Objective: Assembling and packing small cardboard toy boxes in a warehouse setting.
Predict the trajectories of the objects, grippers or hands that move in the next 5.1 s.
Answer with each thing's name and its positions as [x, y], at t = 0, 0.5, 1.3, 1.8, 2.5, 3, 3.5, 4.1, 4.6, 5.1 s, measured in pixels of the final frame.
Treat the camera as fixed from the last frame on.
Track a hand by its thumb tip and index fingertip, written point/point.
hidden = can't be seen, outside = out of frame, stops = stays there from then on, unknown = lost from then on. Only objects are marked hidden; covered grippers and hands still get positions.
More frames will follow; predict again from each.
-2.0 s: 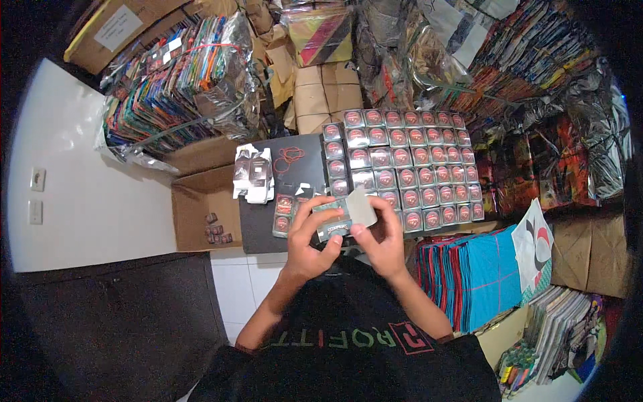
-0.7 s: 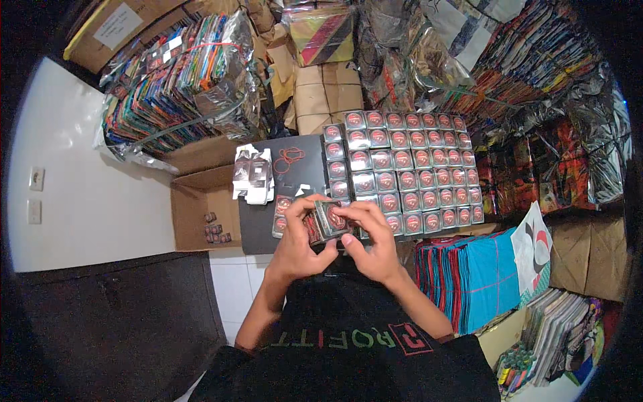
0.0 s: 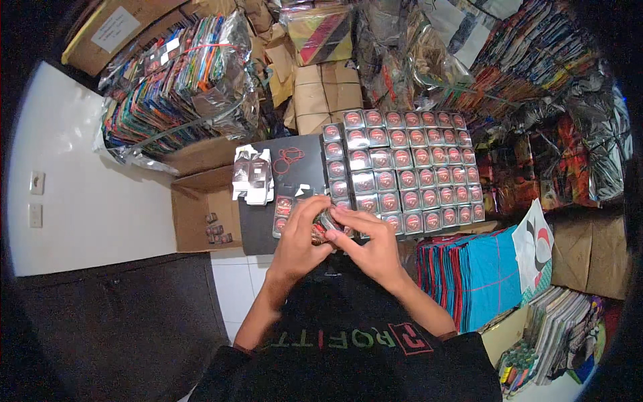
left hand: [331, 239]/[327, 202] [337, 237]/[328, 204] [337, 242]/[325, 210] [340, 247]/[328, 209] [340, 258]/[329, 216] [343, 252]/[325, 201] [349, 249]/[328, 201] stops
right hand: [332, 236]/[336, 211] [335, 232]/[336, 214] [339, 227]/[339, 212] [345, 228]/[343, 206] [340, 246]/[342, 216] [345, 232]/[357, 208] [343, 233]/[357, 211] [343, 233]/[358, 209] [347, 229]/[351, 209] [350, 228]/[356, 208]

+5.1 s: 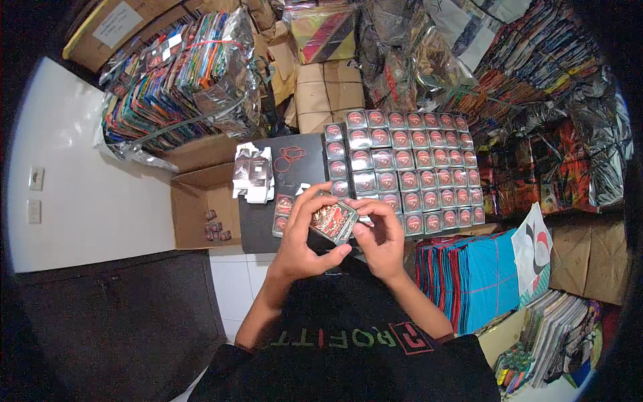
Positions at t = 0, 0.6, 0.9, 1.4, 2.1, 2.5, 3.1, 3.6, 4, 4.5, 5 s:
small dark toy box with red round logo: [333, 223] [335, 219] [336, 219] [333, 222] [338, 224] [342, 221] [340, 223] [343, 226] [340, 225] [330, 193] [325, 118]
left hand: [347, 248]/[332, 198] [347, 244]/[330, 197] [350, 246]/[333, 198] [351, 247]/[328, 201] [332, 254]/[331, 202] [340, 251]/[339, 211] [335, 242]/[338, 214] [339, 244]/[342, 216] [335, 235]/[339, 208] [319, 191]/[313, 173] [316, 114]/[319, 118]
right hand: [352, 229]/[358, 209] [350, 233]/[359, 201] [351, 232]/[361, 203] [354, 231]/[359, 208] [351, 245]/[351, 196] [351, 244]/[355, 194] [345, 241]/[355, 197] [348, 244]/[355, 204] [348, 230]/[349, 205] [353, 200]/[349, 179] [340, 118]/[338, 104]

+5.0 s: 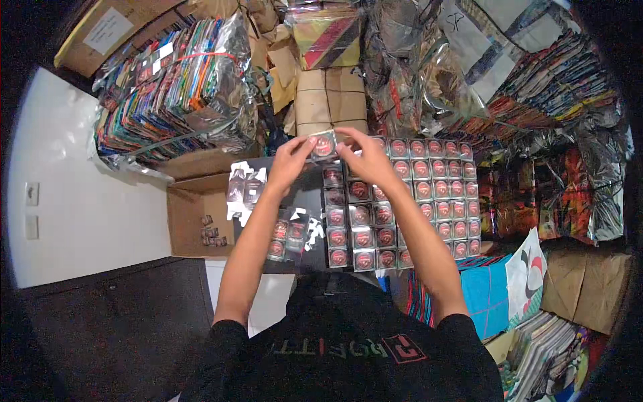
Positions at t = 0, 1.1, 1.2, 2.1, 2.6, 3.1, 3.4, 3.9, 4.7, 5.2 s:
dark printed folding carton with white flaps: [289, 235] [289, 235] [289, 235] [289, 235] [289, 235] [289, 235] [288, 238] [290, 234] [278, 245] [287, 252]
left hand: [313, 140]/[316, 142] [325, 142]/[321, 145] [327, 143]/[322, 146] [333, 154]/[325, 148] [318, 155]/[313, 152] [274, 236]/[271, 229] [279, 241]/[272, 228] [283, 241]/[273, 227] [283, 247]/[259, 226] [267, 233]/[294, 222]
right hand: [338, 147]/[337, 130] [335, 138]/[332, 129] [336, 139]/[333, 129] [341, 145]/[339, 139] [339, 135]/[340, 128] [296, 215]/[298, 209] [298, 233]/[305, 229] [300, 234]/[304, 230] [295, 246]/[298, 240] [305, 274]/[301, 252]

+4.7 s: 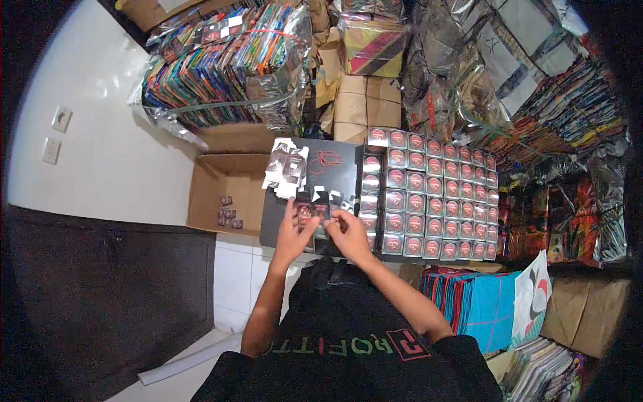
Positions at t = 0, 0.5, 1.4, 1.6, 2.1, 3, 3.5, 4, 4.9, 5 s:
dark printed folding carton with white flaps: [312, 216] [329, 212] [365, 211] [365, 211] [366, 214] [368, 219] [349, 210] [357, 221] [370, 223] [370, 223]
left hand: [316, 220]/[293, 198] [312, 194]/[336, 192] [369, 209]/[361, 173] [364, 202]/[358, 175] [368, 196]/[351, 185] [374, 203]/[359, 190] [325, 194]/[336, 174] [343, 213]/[350, 181] [382, 244]/[361, 180] [383, 246]/[363, 181]
right hand: [328, 222]/[331, 217] [341, 241]/[342, 217] [370, 240]/[378, 209] [373, 239]/[380, 210] [377, 234]/[377, 215] [378, 239]/[379, 220] [374, 255]/[372, 233] [366, 270]/[368, 231] [361, 273]/[373, 228] [359, 272]/[374, 227]

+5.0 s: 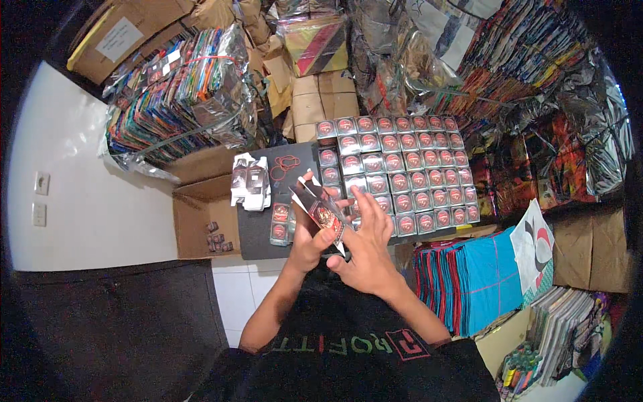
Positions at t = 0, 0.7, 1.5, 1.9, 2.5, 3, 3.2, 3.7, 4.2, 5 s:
dark printed folding carton with white flaps: [321, 213] [326, 207] [327, 215] [326, 223] [326, 219] [322, 220] [327, 219] [330, 224] [327, 220] [339, 238]
left hand: [333, 232]/[307, 175] [334, 227]/[315, 173] [310, 227]/[313, 169] [316, 219]/[324, 168] [314, 225]/[299, 162] [324, 215]/[289, 162] [333, 224]/[313, 185] [334, 227]/[326, 208] [332, 235]/[323, 213] [338, 265]/[338, 216]
right hand: [318, 263]/[328, 217] [316, 262]/[328, 213] [311, 267]/[330, 212] [307, 275]/[324, 225] [313, 266]/[330, 222] [344, 230]/[355, 199] [348, 220]/[344, 215] [349, 216]/[345, 220] [361, 210]/[350, 203] [353, 219]/[348, 218]

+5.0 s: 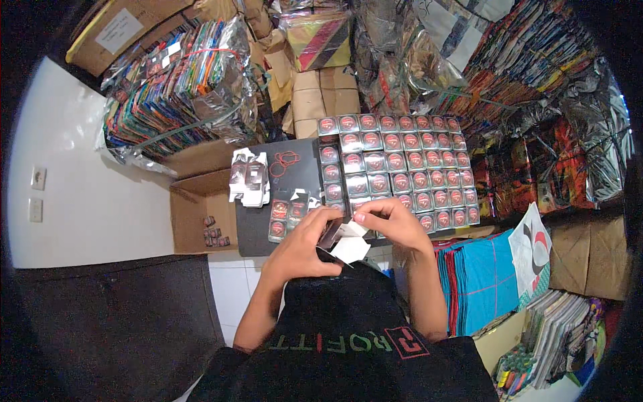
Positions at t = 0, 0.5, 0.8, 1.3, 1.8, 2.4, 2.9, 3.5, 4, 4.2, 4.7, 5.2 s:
dark printed folding carton with white flaps: [341, 238] [343, 237] [348, 242] [337, 233] [334, 227] [337, 228] [342, 219] [337, 228] [346, 229] [342, 229] [336, 222] [330, 240]
left hand: [339, 265]/[339, 216] [341, 262]/[335, 211] [346, 267]/[342, 220] [346, 259]/[328, 205] [333, 251]/[319, 202] [339, 247]/[327, 204] [331, 244]/[318, 189] [340, 248]/[326, 207] [338, 242]/[332, 208] [340, 242]/[330, 206] [336, 242]/[315, 196] [346, 247]/[331, 211]
right hand: [355, 219]/[350, 218] [356, 225]/[359, 222] [358, 236]/[356, 226] [352, 232]/[352, 213] [355, 223]/[355, 206] [353, 222]/[352, 214] [360, 209]/[363, 180] [356, 213]/[362, 196] [359, 221]/[359, 212] [356, 221]/[357, 209] [358, 209]/[362, 190] [347, 213]/[353, 207]

